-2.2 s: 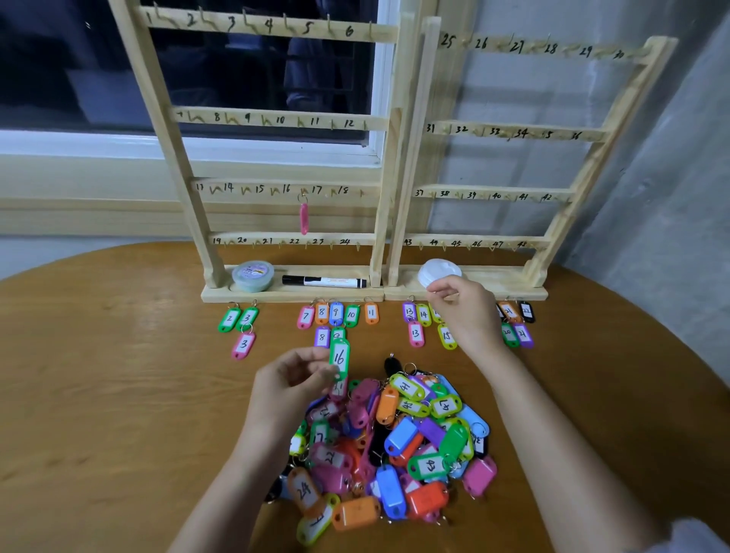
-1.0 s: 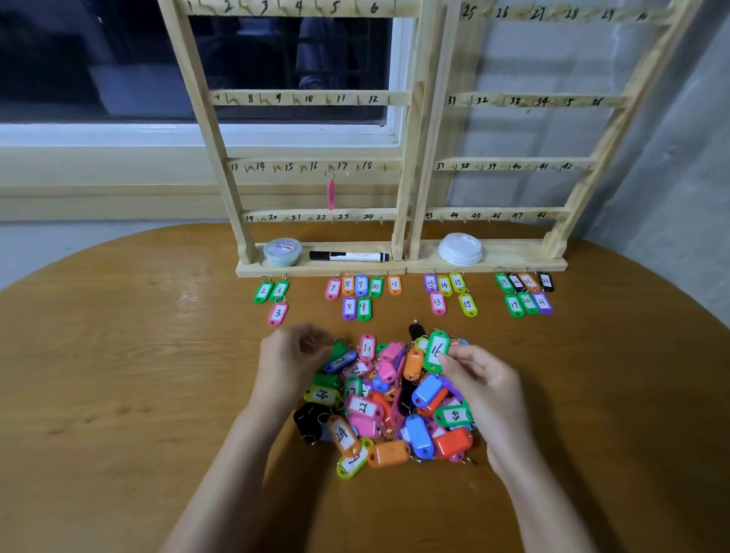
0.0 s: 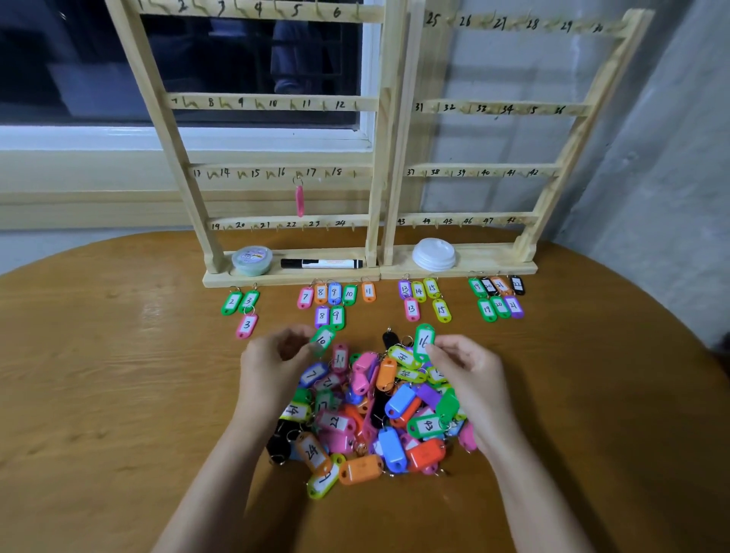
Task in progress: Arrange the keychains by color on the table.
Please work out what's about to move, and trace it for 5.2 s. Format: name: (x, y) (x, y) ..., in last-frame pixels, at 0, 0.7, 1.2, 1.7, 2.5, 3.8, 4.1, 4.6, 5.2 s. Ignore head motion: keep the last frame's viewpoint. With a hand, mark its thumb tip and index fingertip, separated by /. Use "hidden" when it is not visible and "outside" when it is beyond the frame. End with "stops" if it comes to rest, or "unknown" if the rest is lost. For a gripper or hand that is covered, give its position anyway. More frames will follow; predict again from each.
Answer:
green keychain numbered 16: (423, 341) (447, 285) stops
green keychain numbered 10: (323, 340) (333, 337) (341, 328) (359, 343) (392, 356) (351, 316) stops
blue keychain numbered 7: (314, 374) (314, 374) (314, 374) (313, 373) (311, 373) (288, 359) (310, 357) (379, 352) (408, 359)
left hand: (316, 345)/(317, 336) (330, 346)/(328, 336) (334, 339)/(333, 330) (341, 357)/(339, 338) (317, 370)/(317, 358) (280, 360)/(282, 350) (304, 361)/(301, 349) (310, 357)/(309, 351) (345, 349)/(343, 336)
right hand: (426, 348)/(426, 342) (453, 278)/(452, 273) (423, 282)/(420, 277) (362, 348)/(364, 349) (393, 360)/(395, 356) (354, 301)/(359, 299) (335, 351)/(330, 348) (383, 360)/(383, 359) (412, 370)/(410, 366)

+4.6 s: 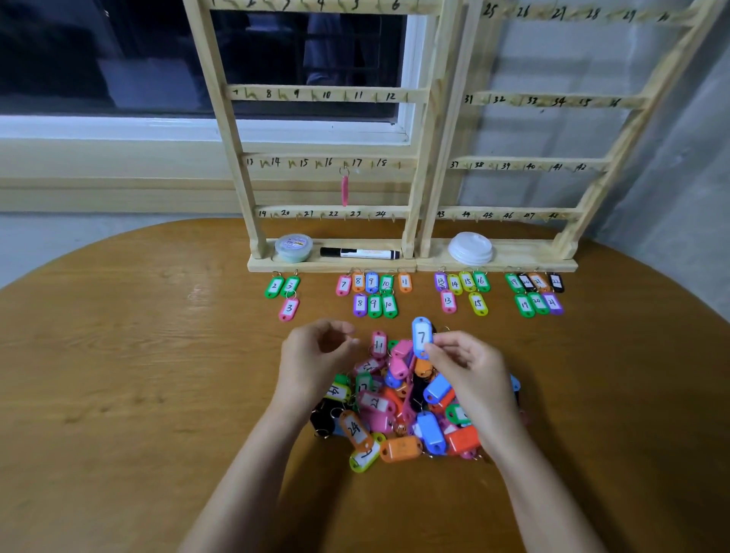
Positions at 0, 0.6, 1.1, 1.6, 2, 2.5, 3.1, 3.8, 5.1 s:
blue keychain numbered 7: (422, 337) (450, 346) (439, 347) (409, 339) (360, 297) (342, 304) stops
pink keychain numbered 11: (379, 344) (380, 341) (366, 330) (335, 325) (312, 324) (291, 329) (332, 333) (385, 332) (402, 304)
yellow keychain numbered 14: (336, 392) (336, 392) (336, 392) (336, 392) (336, 392) (336, 392) (336, 392) (338, 388) (325, 349)
left hand: (353, 340)/(352, 334) (383, 336)/(382, 323) (364, 334)/(369, 317) (337, 335)/(338, 318) (312, 331)/(311, 326) (289, 336)/(287, 326) (326, 341)/(320, 331) (331, 394)/(336, 372) (318, 351)/(320, 345)
right hand: (425, 346)/(425, 344) (453, 357)/(452, 353) (441, 357)/(442, 354) (411, 349)/(411, 349) (364, 301)/(364, 300) (350, 294)/(353, 286) (336, 338)/(335, 331) (389, 337)/(387, 328) (409, 294)/(412, 297)

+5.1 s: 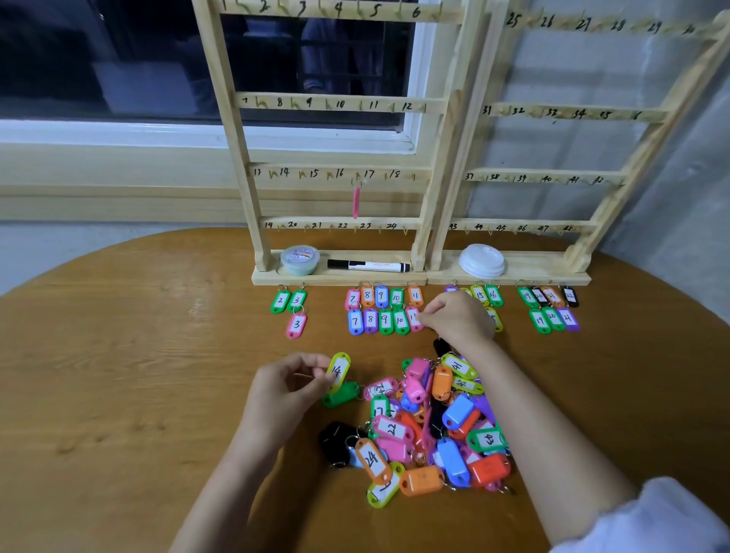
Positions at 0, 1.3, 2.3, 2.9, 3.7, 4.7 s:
yellow keychain numbered 14: (338, 371) (425, 370) (497, 348) (480, 319) stops
green keychain numbered 2: (340, 395) (344, 392) (375, 365) (384, 362) (392, 369) (403, 386)
left hand: (332, 374)/(334, 367) (347, 388)/(345, 376) (373, 372)/(378, 363) (384, 370)/(387, 357) (387, 371)/(393, 363) (392, 401)/(389, 383)
right hand: (421, 310)/(424, 313) (426, 375)/(427, 380) (500, 353)/(499, 346) (483, 313)/(486, 308) (446, 372)/(442, 373) (412, 387)/(408, 380)

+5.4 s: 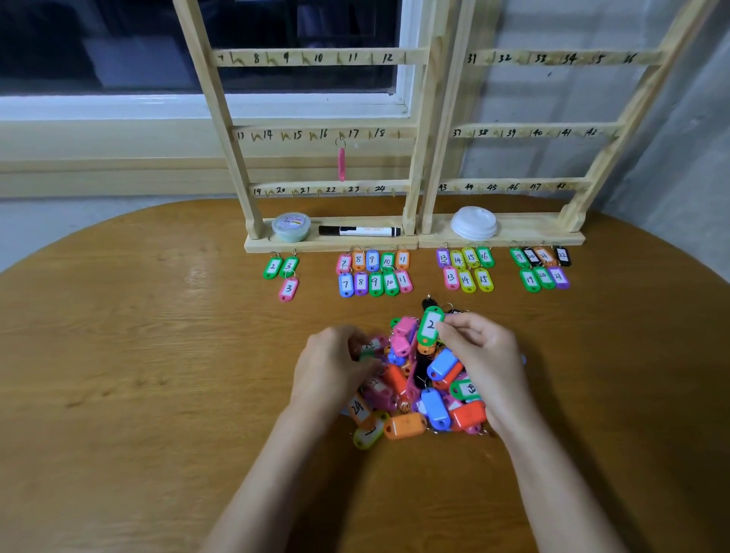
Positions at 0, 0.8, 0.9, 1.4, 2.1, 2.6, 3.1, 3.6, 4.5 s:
green keychain numbered 2: (430, 325) (304, 275) (281, 281) (272, 292) stops
green keychain numbered 17: (367, 356) (295, 331) (277, 332) (253, 335) (330, 359) (435, 320) (474, 304) (514, 264) (498, 254)
pink keychain numbered 12: (369, 346) (369, 346) (369, 346) (369, 346) (369, 346) (371, 344) (372, 329) (375, 308) (377, 316)
left hand: (382, 357)/(370, 337) (296, 322)/(294, 313) (275, 324)/(274, 313) (245, 326)/(244, 316) (327, 360)/(325, 339) (367, 342)/(365, 331) (380, 330)/(380, 328) (381, 314)/(381, 310) (380, 319)/(384, 315)
right hand: (438, 325)/(438, 320) (306, 272)/(306, 266) (283, 276)/(283, 271) (276, 264)/(278, 264) (365, 362)/(358, 356) (440, 327)/(441, 322) (475, 310)/(479, 304) (519, 264)/(518, 261) (505, 248)/(505, 251)

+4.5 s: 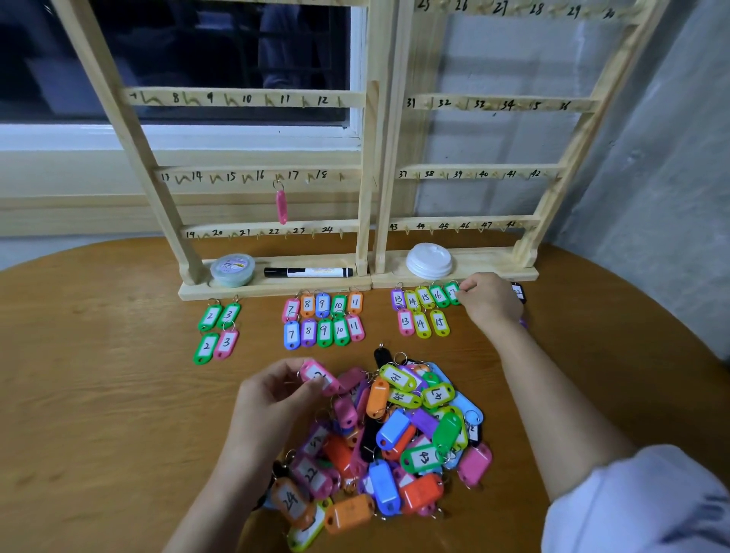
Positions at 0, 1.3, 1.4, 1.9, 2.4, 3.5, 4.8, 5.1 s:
pink keychain numbered 12: (319, 377) (388, 395) (408, 391) (425, 394) (406, 331) (372, 302) stops
pink keychain numbered 27: (351, 380) (351, 380) (351, 380) (349, 378) (321, 361) (302, 362) (428, 385) (431, 388)
left hand: (322, 382)/(326, 377) (321, 387)/(322, 377) (316, 380)/(318, 368) (345, 387)/(356, 376) (319, 371)/(321, 361) (304, 377)/(302, 359) (329, 405)/(326, 392) (346, 414)/(353, 397)
right hand: (460, 287)/(461, 290) (393, 407)/(394, 405) (412, 401)/(413, 397) (429, 406)/(431, 400) (408, 337)/(410, 334) (384, 281)/(383, 280) (431, 394)/(430, 389) (436, 401)/(433, 391)

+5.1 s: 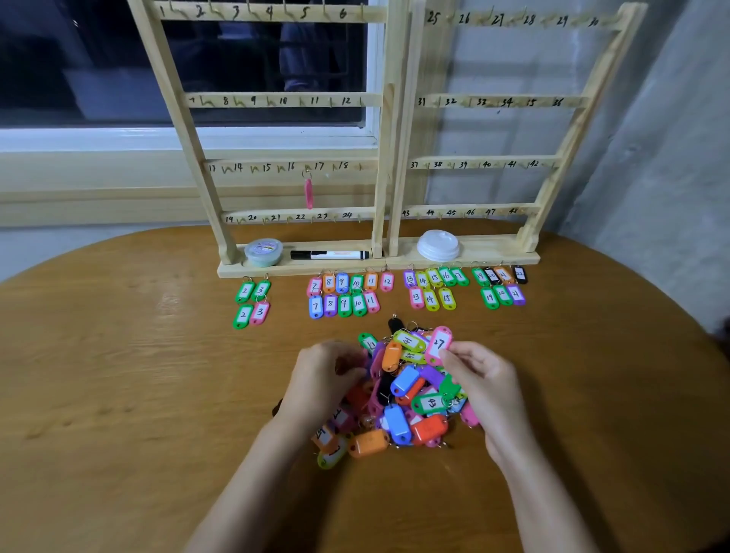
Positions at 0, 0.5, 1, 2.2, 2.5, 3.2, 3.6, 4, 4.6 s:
pink keychain numbered 27: (438, 344) (432, 346) (436, 346) (285, 357) (250, 369) (210, 396) stops
pink keychain numbered 27: (357, 365) (351, 340) (354, 338) (236, 361) (198, 369) (195, 362) (213, 355) (226, 356) (225, 357)
left hand: (365, 367)/(370, 353) (340, 331)/(350, 331) (352, 345)/(353, 331) (237, 366)/(242, 368) (206, 364)/(200, 361) (190, 408)/(199, 403) (203, 427)/(219, 403) (207, 423)/(223, 398) (308, 366)/(321, 356)
right hand: (441, 354)/(439, 347) (438, 355)/(437, 341) (440, 353)/(439, 346) (289, 357)/(291, 352) (255, 365)/(257, 356) (222, 396)/(216, 389) (228, 367)/(226, 352) (229, 372)/(227, 356) (420, 305)/(393, 313)

